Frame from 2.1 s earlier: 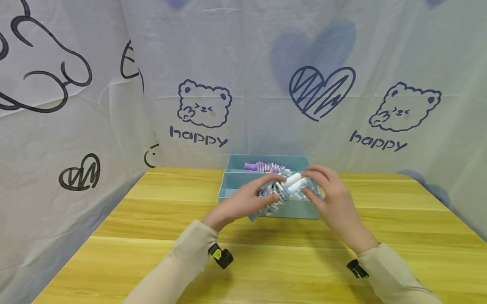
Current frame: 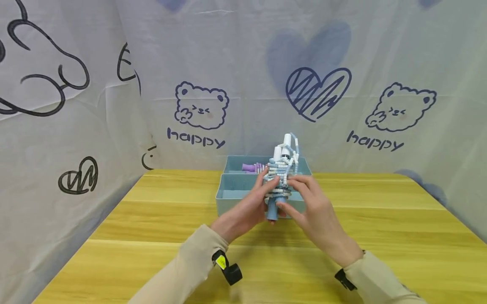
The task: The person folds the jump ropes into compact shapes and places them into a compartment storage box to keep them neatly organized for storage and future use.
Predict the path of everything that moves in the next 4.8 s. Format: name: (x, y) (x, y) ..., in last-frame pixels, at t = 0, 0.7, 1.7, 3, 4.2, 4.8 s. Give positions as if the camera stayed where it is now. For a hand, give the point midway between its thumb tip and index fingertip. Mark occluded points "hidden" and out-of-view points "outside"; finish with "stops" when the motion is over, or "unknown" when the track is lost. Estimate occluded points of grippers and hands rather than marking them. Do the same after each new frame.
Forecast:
blue and white beaded jump rope: (279, 177) (285, 177) (282, 192) (272, 181) (258, 213) (261, 181)
left hand: (270, 168) (276, 177) (280, 189) (268, 177) (252, 208) (254, 177)
right hand: (279, 192) (283, 196) (300, 169) (270, 206) unknown

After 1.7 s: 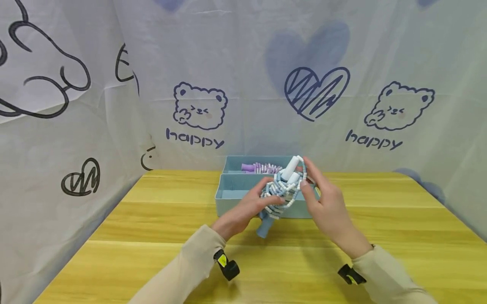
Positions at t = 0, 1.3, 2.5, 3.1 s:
blue and white beaded jump rope: (282, 192) (271, 181) (258, 213) (261, 181)
left hand: (279, 188) (267, 177) (252, 208) (253, 177)
right hand: (299, 169) (269, 206) unknown

